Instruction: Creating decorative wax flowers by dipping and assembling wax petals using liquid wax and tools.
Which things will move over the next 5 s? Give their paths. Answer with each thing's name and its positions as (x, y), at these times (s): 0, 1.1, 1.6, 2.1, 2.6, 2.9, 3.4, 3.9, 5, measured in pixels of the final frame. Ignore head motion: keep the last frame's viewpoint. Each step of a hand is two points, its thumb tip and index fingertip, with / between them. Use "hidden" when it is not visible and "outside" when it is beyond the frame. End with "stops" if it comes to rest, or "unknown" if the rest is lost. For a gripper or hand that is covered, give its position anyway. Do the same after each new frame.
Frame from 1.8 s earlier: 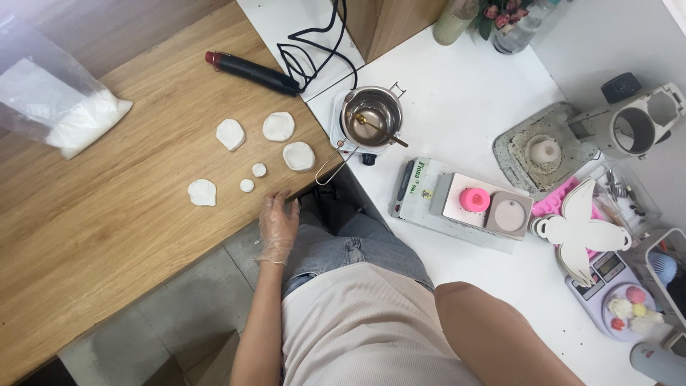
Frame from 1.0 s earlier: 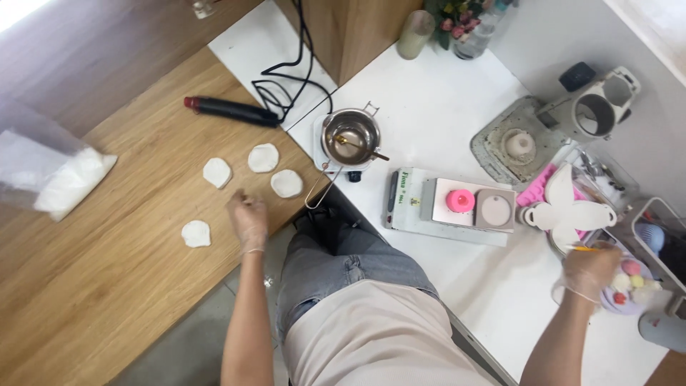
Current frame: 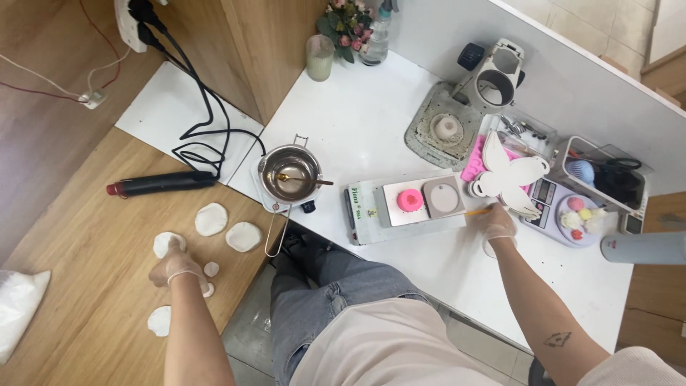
white wax petal: (168, 244) (176, 247) (200, 245) (231, 242) (274, 239) (288, 236) (271, 244) (280, 260) (263, 243)
yellow-handled craft tool: (477, 211) (521, 217) (354, 157) (344, 182) (334, 176) stops
right hand: (478, 214)/(488, 209) (513, 226)/(515, 230) (367, 152)/(367, 148) (351, 176)/(353, 169) (350, 132)/(355, 122) (309, 206)/(295, 219) (295, 234)/(287, 232) (292, 248)/(288, 252) (317, 174)/(312, 169)

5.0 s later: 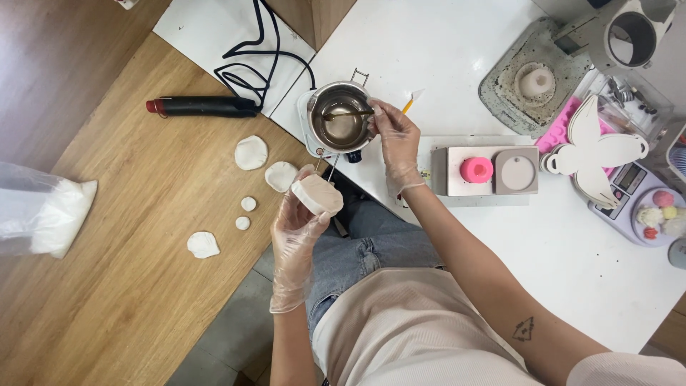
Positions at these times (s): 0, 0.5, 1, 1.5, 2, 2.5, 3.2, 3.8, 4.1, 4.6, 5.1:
white wax petal: (317, 195) (307, 181) (309, 160) (322, 141) (325, 137) (327, 136) (323, 133) (321, 132) (324, 133) (329, 134) (330, 132)
long gold spoon: (352, 114) (368, 106) (357, 119) (366, 108) (366, 108) (362, 109) (371, 105) (369, 104) (369, 105) (367, 96) (371, 102)
left hand: (333, 215)/(308, 173) (326, 199)/(292, 170) (327, 176)/(294, 147) (337, 155)/(307, 125) (339, 151)/(309, 123) (342, 148)/(313, 120) (338, 150)/(308, 117) (337, 149)/(305, 116) (337, 149)/(309, 119) (342, 148)/(313, 116) (342, 147)/(315, 115)
right hand: (376, 110)/(371, 102) (391, 91)/(384, 90) (392, 95)/(380, 101) (407, 76)/(392, 86) (402, 78)/(386, 86) (388, 91)/(378, 88) (389, 88)/(382, 92) (404, 80)/(392, 87) (403, 74)/(390, 83) (395, 68)/(383, 72) (386, 77)/(376, 82)

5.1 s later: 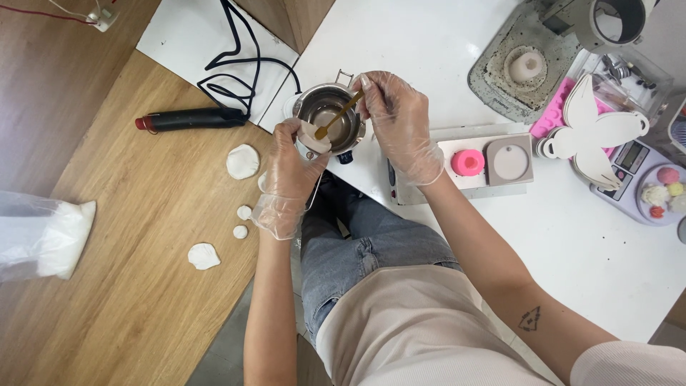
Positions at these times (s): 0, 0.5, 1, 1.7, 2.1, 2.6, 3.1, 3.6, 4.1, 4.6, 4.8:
long gold spoon: (342, 112) (358, 90) (342, 121) (338, 105) (339, 105) (353, 104) (346, 111) (343, 106) (344, 110) (358, 100) (349, 116)
right hand: (361, 81)/(352, 87) (374, 81)/(368, 77) (367, 92)/(358, 101) (367, 77)/(356, 84) (363, 79)/(355, 83) (370, 87)/(363, 88) (379, 84)/(369, 93) (377, 67)/(366, 78) (369, 76)/(361, 82) (370, 92)/(365, 86) (367, 94)/(361, 98)

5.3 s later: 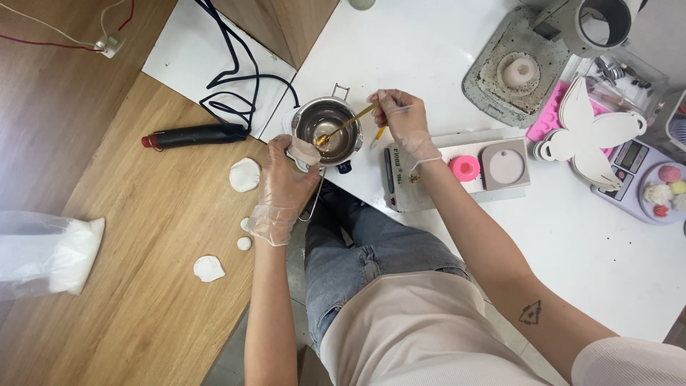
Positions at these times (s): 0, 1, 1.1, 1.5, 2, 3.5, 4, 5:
long gold spoon: (347, 123) (331, 115) (332, 115) (345, 105) (342, 130) (337, 117) (350, 119) (340, 118)
right hand: (380, 92)/(370, 103) (359, 89)/(350, 95) (357, 92)/(348, 98) (366, 88)/(361, 89) (365, 104)/(357, 112) (358, 86)/(349, 95) (369, 104)/(363, 104) (368, 90)/(358, 95)

